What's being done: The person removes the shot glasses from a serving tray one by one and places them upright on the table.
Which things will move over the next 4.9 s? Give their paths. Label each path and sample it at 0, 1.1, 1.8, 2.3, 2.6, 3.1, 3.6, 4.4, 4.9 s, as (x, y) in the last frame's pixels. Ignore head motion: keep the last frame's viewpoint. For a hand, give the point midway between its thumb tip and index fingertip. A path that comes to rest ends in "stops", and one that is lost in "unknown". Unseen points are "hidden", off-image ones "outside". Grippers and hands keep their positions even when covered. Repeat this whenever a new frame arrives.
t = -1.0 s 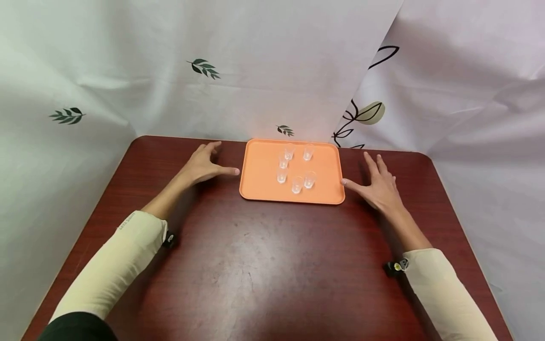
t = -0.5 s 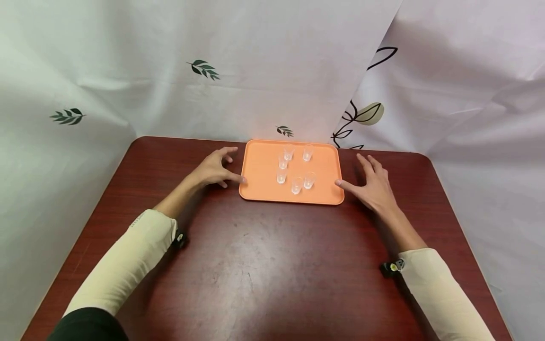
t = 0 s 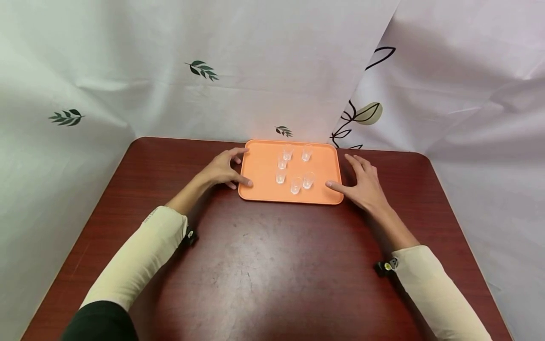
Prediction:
clear shot glass: (308, 181) (308, 181) (308, 181) (310, 180) (311, 179) (318, 174) (331, 165) (347, 158) (348, 154)
right hand: (336, 168) (307, 180) (304, 181) (304, 180) (306, 179) (313, 172) (327, 161) (346, 152) (346, 149)

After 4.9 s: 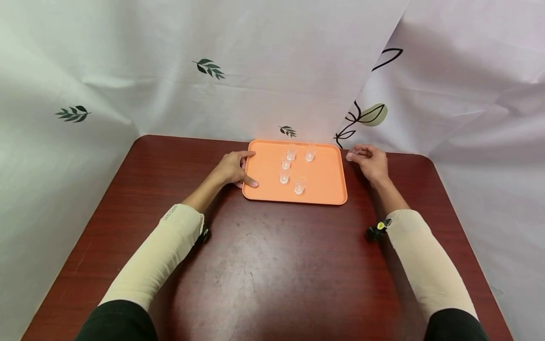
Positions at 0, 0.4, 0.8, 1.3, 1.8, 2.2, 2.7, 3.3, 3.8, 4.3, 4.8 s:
right hand: (350, 150) (350, 149) (353, 151) (356, 160) (348, 167) (339, 164) (325, 163) (314, 155) (309, 150) (307, 150) (312, 156)

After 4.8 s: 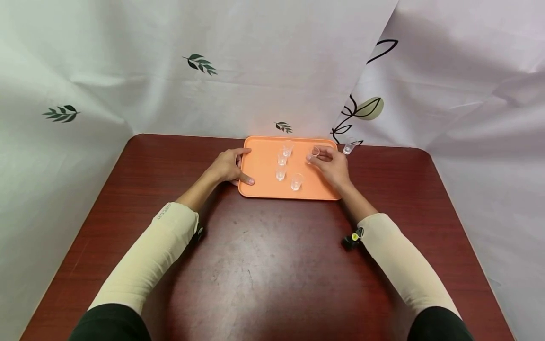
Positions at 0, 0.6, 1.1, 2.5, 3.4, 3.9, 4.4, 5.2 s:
clear shot glass: (313, 153) (321, 159) (332, 160) (365, 157) (365, 150) stops
right hand: (308, 152) (316, 155) (329, 156) (364, 151) (365, 143) (364, 142) (367, 145) (370, 155)

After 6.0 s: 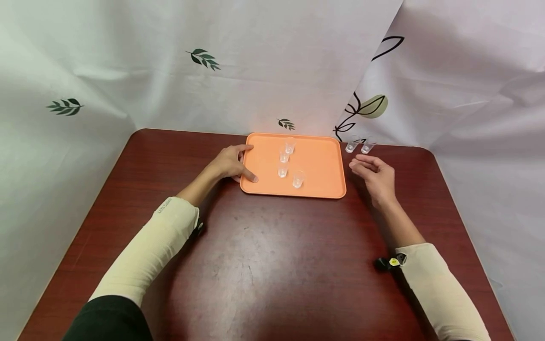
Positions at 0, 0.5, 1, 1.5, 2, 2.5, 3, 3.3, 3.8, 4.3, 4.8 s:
clear shot glass: (298, 179) (298, 179) (298, 179) (298, 179) (299, 181) (313, 176) (341, 168) (353, 164) (363, 162) (369, 159) (377, 156)
right hand: (351, 160) (334, 163) (314, 168) (300, 178) (297, 181) (310, 176) (338, 166) (351, 162) (360, 160) (369, 158) (377, 153)

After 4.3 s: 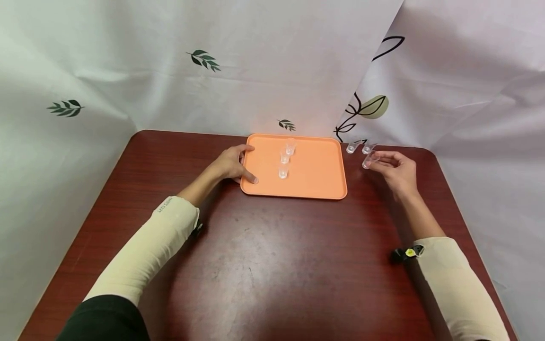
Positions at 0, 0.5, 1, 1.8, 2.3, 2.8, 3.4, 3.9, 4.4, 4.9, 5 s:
clear shot glass: (370, 160) (378, 156) (384, 153) stops
right hand: (370, 158) (378, 153) (385, 150) (386, 147) (388, 150) (392, 155) (387, 162) (377, 164) (355, 161) (338, 161) (335, 162)

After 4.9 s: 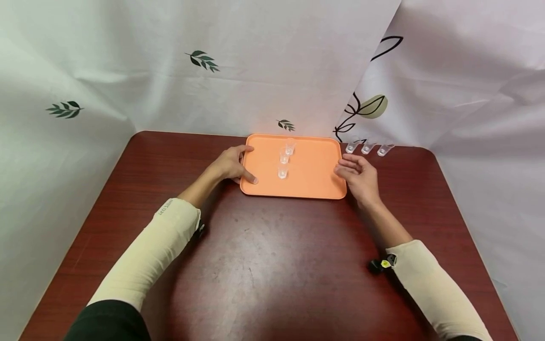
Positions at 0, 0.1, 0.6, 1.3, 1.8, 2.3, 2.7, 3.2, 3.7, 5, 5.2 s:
clear shot glass: (283, 170) (283, 170) (283, 170) (283, 170) (283, 171) (285, 173) (290, 177) (303, 176) (320, 174) (372, 170) (380, 168)
right hand: (337, 161) (334, 162) (315, 168) (289, 170) (278, 170) (280, 173) (284, 173) (300, 171) (319, 169) (374, 165) (382, 164)

